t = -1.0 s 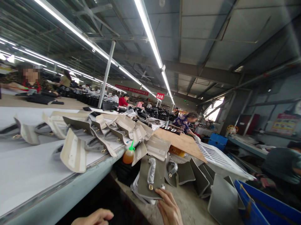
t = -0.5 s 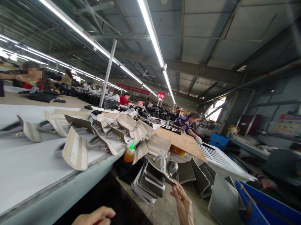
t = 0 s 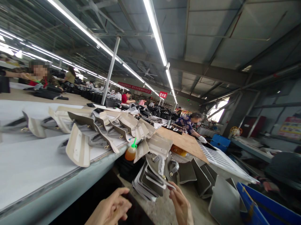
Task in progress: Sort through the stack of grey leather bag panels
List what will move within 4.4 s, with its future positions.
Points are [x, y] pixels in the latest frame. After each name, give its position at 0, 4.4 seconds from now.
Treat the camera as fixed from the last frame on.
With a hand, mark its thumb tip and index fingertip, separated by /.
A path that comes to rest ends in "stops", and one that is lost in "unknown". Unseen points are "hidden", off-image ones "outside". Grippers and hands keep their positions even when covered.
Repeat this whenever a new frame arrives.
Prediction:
right hand: [170, 191]/[166, 186] [161, 175]/[162, 171]

